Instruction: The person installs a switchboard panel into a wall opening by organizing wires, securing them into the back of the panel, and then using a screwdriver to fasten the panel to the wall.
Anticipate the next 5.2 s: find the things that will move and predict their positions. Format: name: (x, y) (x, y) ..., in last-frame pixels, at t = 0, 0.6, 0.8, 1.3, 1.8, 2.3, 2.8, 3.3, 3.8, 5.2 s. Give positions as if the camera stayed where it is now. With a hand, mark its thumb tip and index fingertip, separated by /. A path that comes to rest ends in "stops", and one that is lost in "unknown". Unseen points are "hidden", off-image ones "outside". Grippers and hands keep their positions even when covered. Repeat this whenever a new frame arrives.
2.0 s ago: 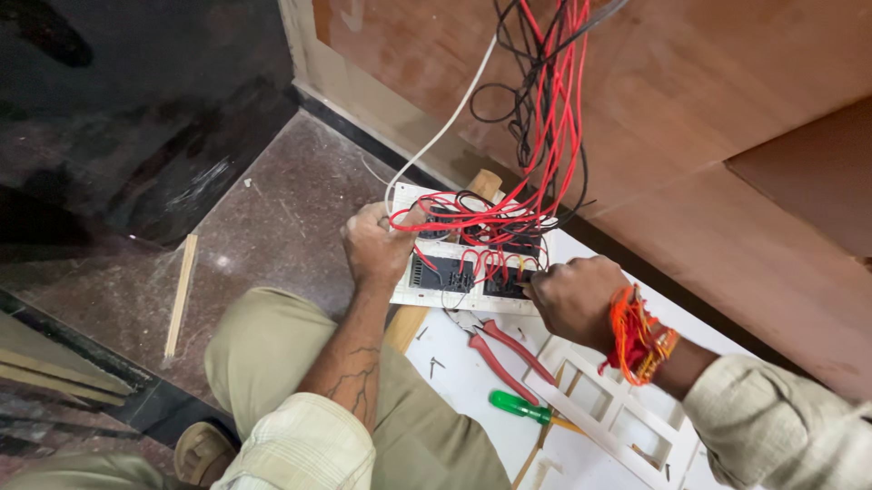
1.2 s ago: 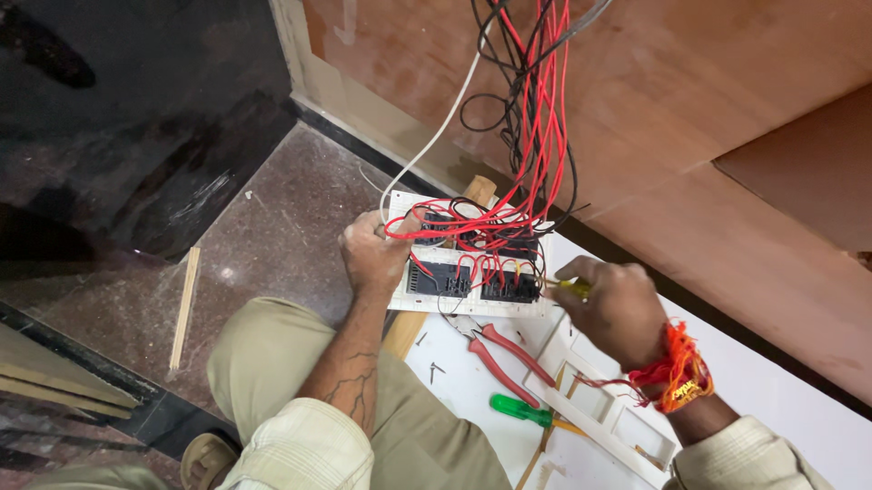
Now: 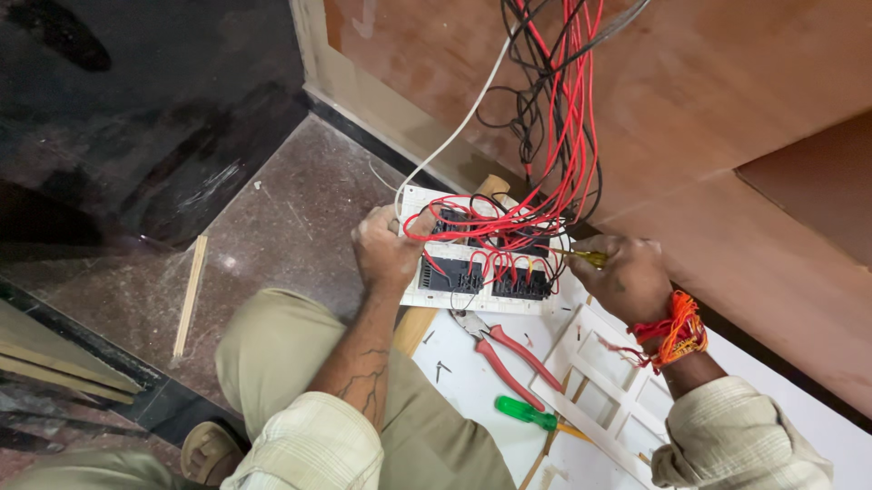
yellow-handled screwdriver: (580, 255) (565, 251) (567, 244) (563, 243) (563, 242) hidden hidden hidden (571, 246) (560, 236)
right hand: (570, 262)/(574, 251) (565, 260)/(574, 255) (563, 258)/(572, 258) (560, 255)/(564, 254) (570, 254)/(567, 246) (578, 251)/(577, 239) (586, 252)/(575, 241) (568, 252)/(588, 256) (591, 257)/(578, 254) (543, 249)/(548, 235)

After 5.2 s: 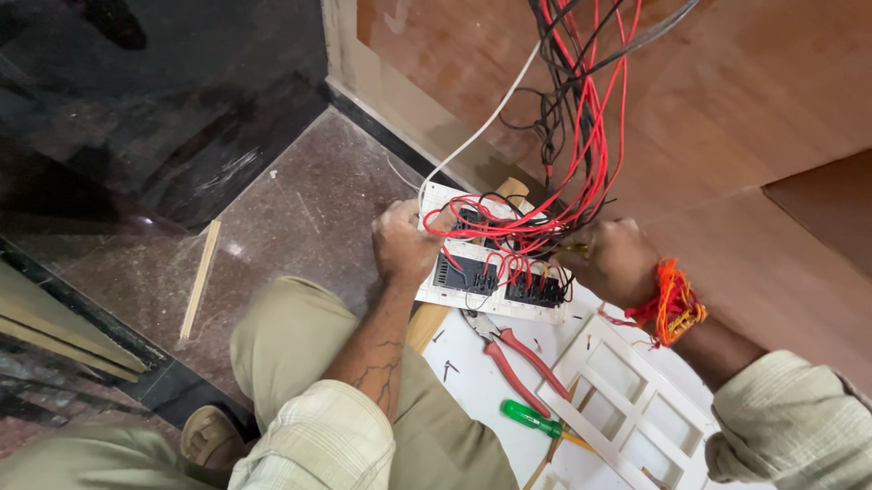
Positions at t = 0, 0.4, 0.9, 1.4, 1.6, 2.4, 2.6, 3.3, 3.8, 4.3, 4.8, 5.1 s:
right hand: (556, 260)/(561, 246) (561, 253)/(550, 242) (561, 249)/(542, 243) (553, 256)/(553, 249) (557, 249)/(557, 244) (564, 256)/(556, 245) (559, 258)/(564, 243) (583, 257)/(542, 244) (567, 236)/(574, 248) (563, 235)/(573, 249) (563, 241)/(573, 249) (568, 239)/(569, 243)

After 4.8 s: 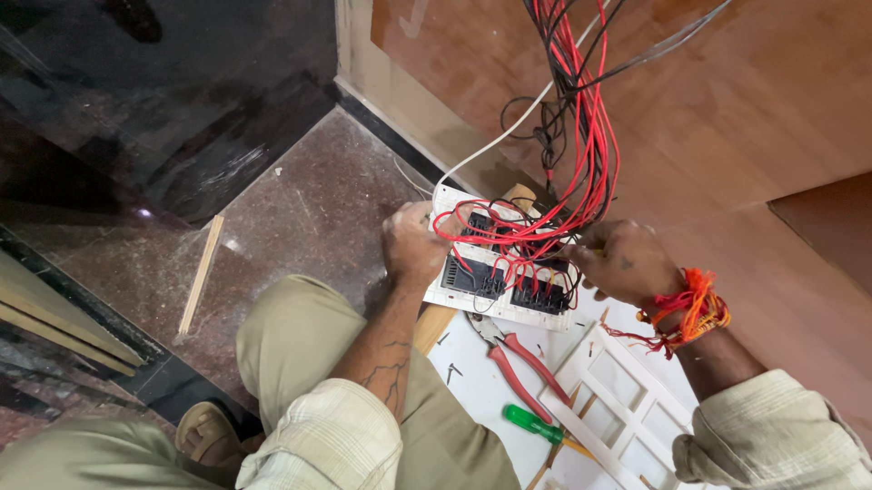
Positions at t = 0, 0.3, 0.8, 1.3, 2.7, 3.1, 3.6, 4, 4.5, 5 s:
right hand: (571, 253)/(579, 261) (576, 251)/(577, 255) (575, 257)/(580, 261) (578, 252)/(578, 251) (602, 263)/(610, 272) (584, 269)/(597, 271) (591, 270)/(600, 263) (587, 260)/(599, 263) (599, 274)/(605, 276) (589, 275)/(584, 268)

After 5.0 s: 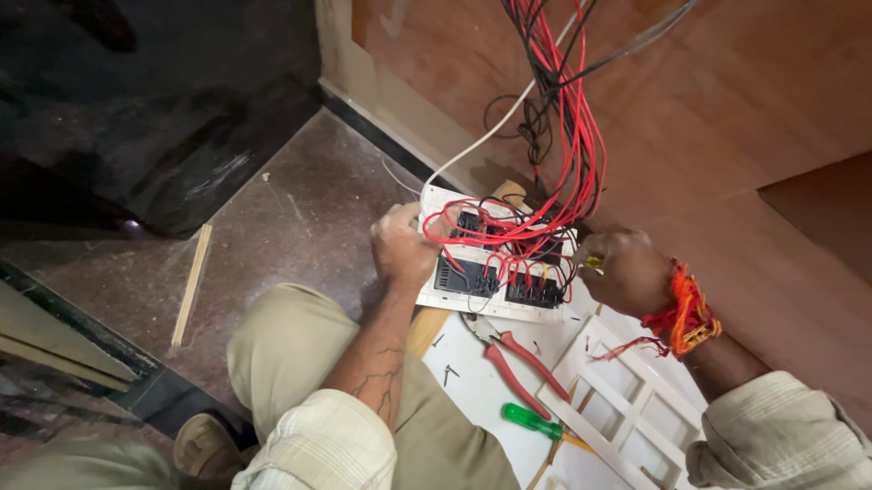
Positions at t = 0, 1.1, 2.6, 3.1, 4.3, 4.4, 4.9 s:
yellow-handled screwdriver: (586, 261) (594, 258) (580, 251) (578, 252) (585, 247) (580, 244) (581, 251)
right hand: (584, 269)/(579, 262) (579, 265)/(587, 262) (586, 248)/(587, 258) (585, 245)/(591, 250) (587, 256)/(592, 249) (577, 244)/(587, 230) (581, 257)/(589, 256)

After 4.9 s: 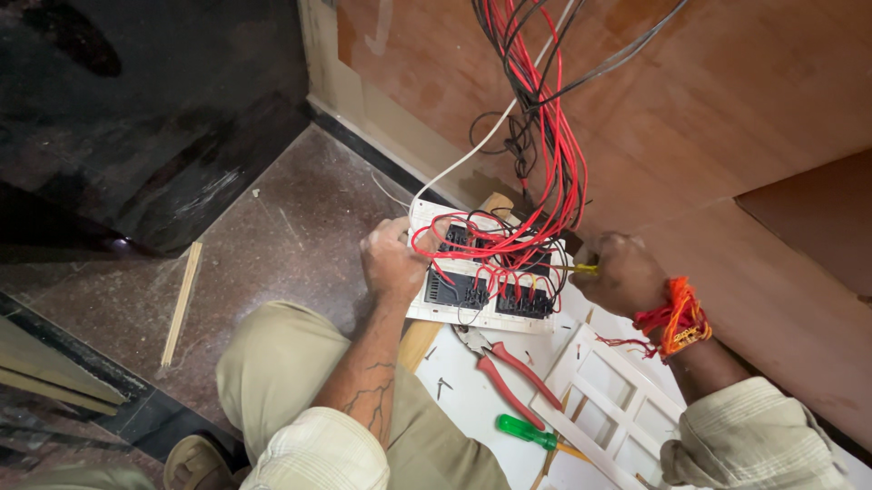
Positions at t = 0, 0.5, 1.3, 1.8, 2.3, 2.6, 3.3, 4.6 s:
right hand: (576, 274)/(584, 273) (565, 279)/(581, 260) (568, 266)/(585, 261) (572, 261)/(592, 265) (572, 264)/(594, 266) (572, 260)/(567, 250) (570, 278)/(588, 263) (569, 274)/(587, 267)

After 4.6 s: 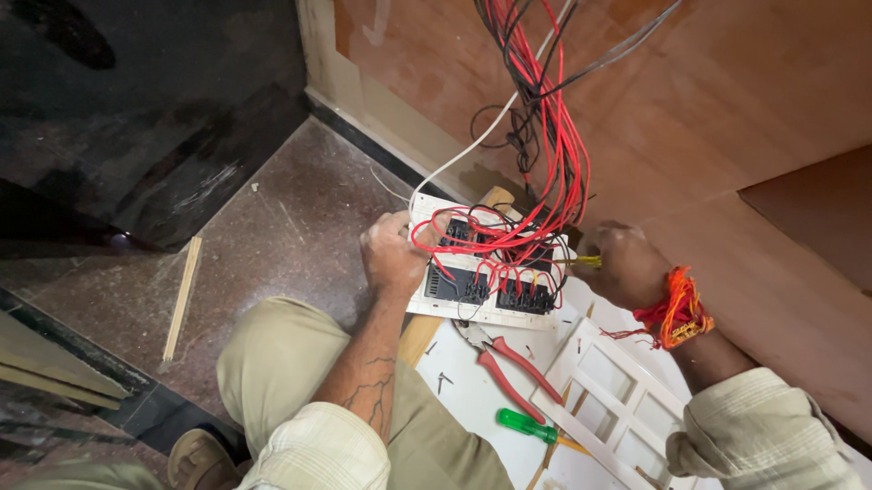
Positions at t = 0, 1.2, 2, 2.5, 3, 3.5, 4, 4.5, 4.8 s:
right hand: (567, 267)/(585, 259) (565, 263)/(582, 269) (569, 276)/(584, 270) (570, 263)/(582, 270) (567, 261)/(575, 248) (558, 271)/(556, 255) (559, 272)/(557, 256) (551, 268)/(566, 251) (545, 264)/(555, 245)

